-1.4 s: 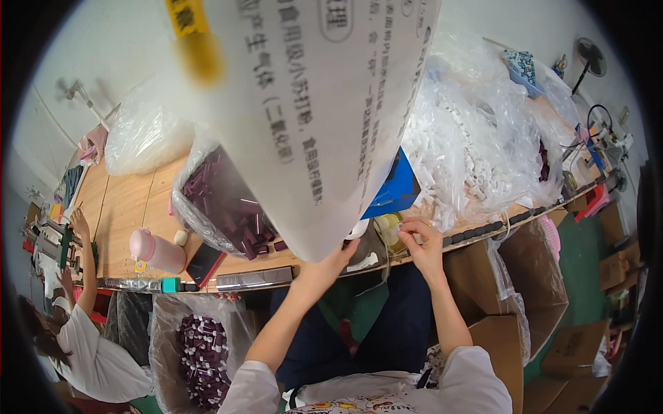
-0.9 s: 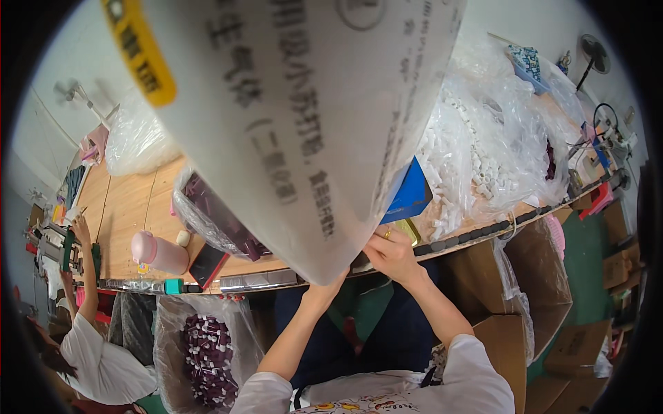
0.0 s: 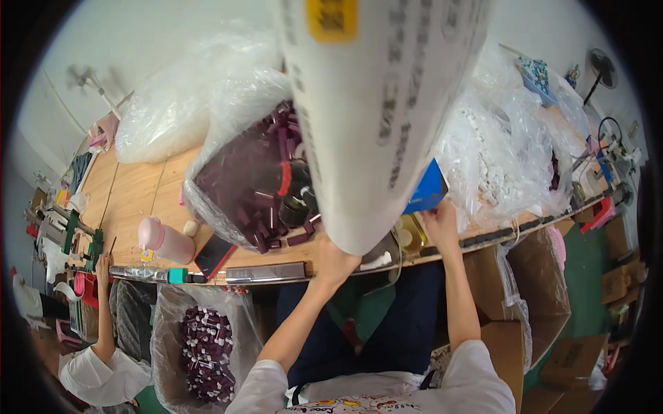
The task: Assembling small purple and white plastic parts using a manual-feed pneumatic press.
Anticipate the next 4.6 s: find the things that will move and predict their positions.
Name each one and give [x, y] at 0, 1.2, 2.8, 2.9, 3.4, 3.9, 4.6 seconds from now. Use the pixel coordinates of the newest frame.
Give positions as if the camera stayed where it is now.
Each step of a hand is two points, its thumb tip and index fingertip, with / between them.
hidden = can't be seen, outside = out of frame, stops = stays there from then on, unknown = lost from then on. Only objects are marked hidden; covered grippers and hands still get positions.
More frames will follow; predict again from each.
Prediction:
left hand: [368, 241]/[364, 228] [351, 235]/[348, 220] [367, 238]/[357, 228] [375, 243]/[364, 232] [369, 250]/[357, 227] [369, 241]/[363, 228] [291, 229]/[283, 219]
right hand: [420, 206]/[419, 201] [484, 193]/[488, 192] [396, 226]/[394, 214] [430, 196]/[431, 185] [432, 199]/[434, 192] [389, 223]/[389, 216] [368, 236]/[368, 226]

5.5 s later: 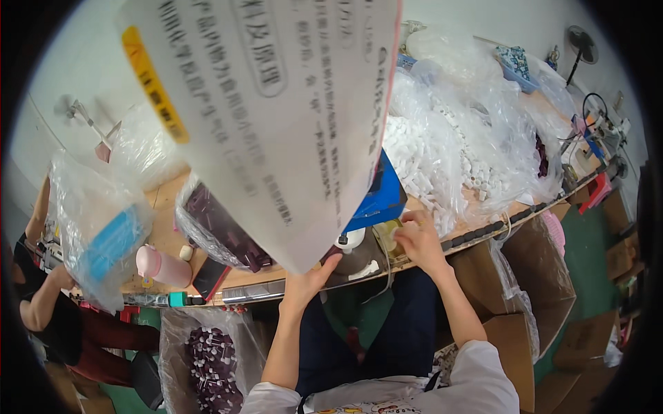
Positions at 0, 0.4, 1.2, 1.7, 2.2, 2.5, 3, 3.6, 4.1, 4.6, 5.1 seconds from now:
purple plastic tube: [331, 254] [341, 255] [351, 248] [328, 261] [341, 253] [257, 309] hidden hidden hidden hidden hidden
purple plastic tube: hidden hidden hidden hidden hidden hidden hidden [332, 262] [347, 259] [342, 257] [318, 273]
white plastic insert: hidden hidden hidden hidden hidden hidden hidden hidden [379, 227] [357, 242] [330, 261]
left hand: [334, 256]/[328, 242] [356, 252]/[346, 239] [359, 251]/[351, 240] [349, 261]/[327, 227] [357, 251]/[349, 239] [267, 312]/[255, 299] [258, 262]/[245, 255] [341, 268]/[334, 248] [355, 256]/[346, 244] [356, 250]/[345, 242] [352, 262]/[341, 242]
right hand: [401, 237]/[401, 231] [396, 229]/[397, 220] [389, 238]/[388, 225] [439, 206]/[438, 191] [412, 212]/[410, 205] [371, 235]/[369, 224] [361, 244]/[362, 234] [473, 200]/[476, 198] [383, 233]/[385, 225] [356, 244]/[353, 233] [387, 215]/[384, 206]

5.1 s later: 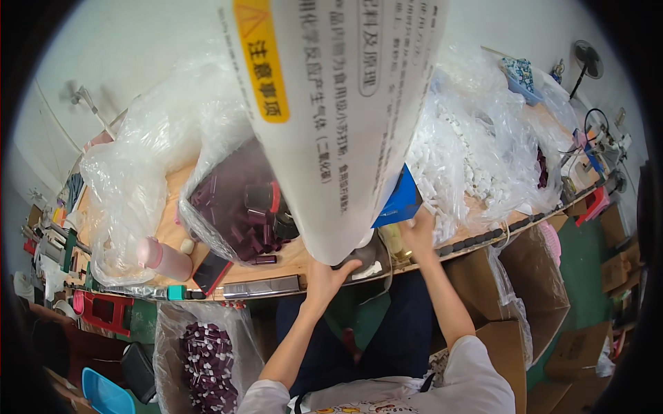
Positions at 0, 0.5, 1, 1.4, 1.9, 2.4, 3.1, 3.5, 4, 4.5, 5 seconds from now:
purple plastic tube: [324, 271] [296, 287] [267, 304] [266, 331] [321, 329] hidden hidden hidden hidden hidden hidden
white plastic insert: [336, 260] [307, 279] [275, 298] [275, 326] [327, 327] hidden hidden hidden hidden hidden hidden
clear plastic bag of white caps: [489, 160] [489, 160] [489, 160] [489, 160] [489, 160] [489, 160] [489, 160] [489, 160] [477, 156] [478, 159] [476, 146]
left hand: [356, 262]/[347, 241] [361, 249]/[354, 237] [285, 307]/[275, 290] [283, 327]/[271, 308] [333, 334]/[328, 315] [456, 400]/[474, 379] [303, 288]/[308, 288] [307, 243]/[303, 227] [304, 261]/[297, 248] [308, 261]/[301, 248] [312, 263]/[307, 252]
right hand: [393, 217]/[391, 209] [399, 212]/[398, 205] [354, 251]/[353, 239] [355, 248]/[357, 239] [347, 320]/[344, 311] [335, 350]/[333, 343] [432, 203]/[433, 199] [434, 210]/[435, 199] [488, 177]/[497, 174] [446, 182]/[461, 175] [427, 160]/[437, 152]

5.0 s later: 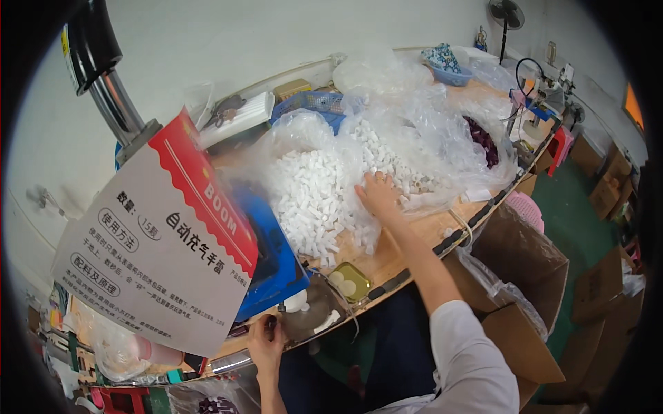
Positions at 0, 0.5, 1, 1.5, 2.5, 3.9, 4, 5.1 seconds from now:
purple plastic tube: [270, 324] [271, 328] [271, 329] [271, 332] [266, 334] [295, 313] stops
clear plastic bag of white caps: [399, 160] [391, 170] stops
left hand: [277, 326]/[269, 317] [278, 329]/[270, 320] [278, 330]/[271, 321] [276, 333]/[270, 323] [277, 328]/[268, 318] [310, 307]/[299, 297] [310, 308]/[299, 297] [313, 308]/[304, 298]
right hand: [359, 190]/[368, 178] [377, 228]/[377, 212] [337, 211]/[329, 200] [340, 219]/[337, 210] [390, 224]/[389, 217] [313, 301]/[308, 294] [311, 304]/[305, 297] [369, 256]/[367, 251]

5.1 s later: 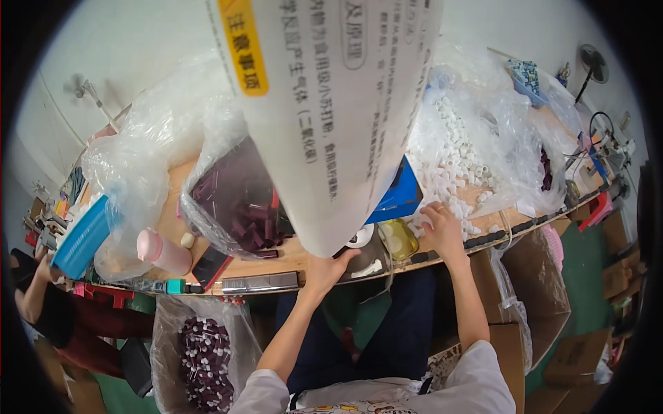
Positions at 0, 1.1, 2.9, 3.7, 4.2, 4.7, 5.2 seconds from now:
purple plastic tube: hidden [273, 249] [342, 247] [349, 252] hidden hidden hidden
left hand: [358, 251]/[353, 239] [282, 248]/[279, 236] [352, 247]/[343, 240] [353, 257]/[343, 246] [227, 300]/[213, 288] [293, 233]/[287, 218] [282, 242]/[275, 226]
right hand: [425, 220]/[425, 214] [354, 246]/[351, 232] [416, 226]/[415, 220] [398, 221]/[400, 211] [365, 242]/[363, 234] [450, 235]/[451, 224] [440, 229]/[443, 222]

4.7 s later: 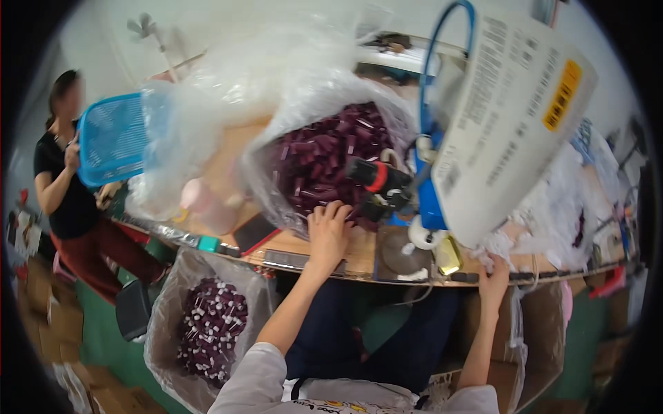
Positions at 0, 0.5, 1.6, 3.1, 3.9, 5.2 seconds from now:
left hand: [347, 225]/[345, 210] [337, 231]/[335, 214] [405, 258]/[401, 244] [408, 256]/[404, 243] [405, 257]/[400, 242] [404, 258]/[399, 245]
right hand: [483, 265]/[487, 255] [477, 257]/[481, 251] [478, 265]/[478, 256] [415, 251]/[413, 242] [470, 244]/[471, 237] [483, 253]/[489, 257]

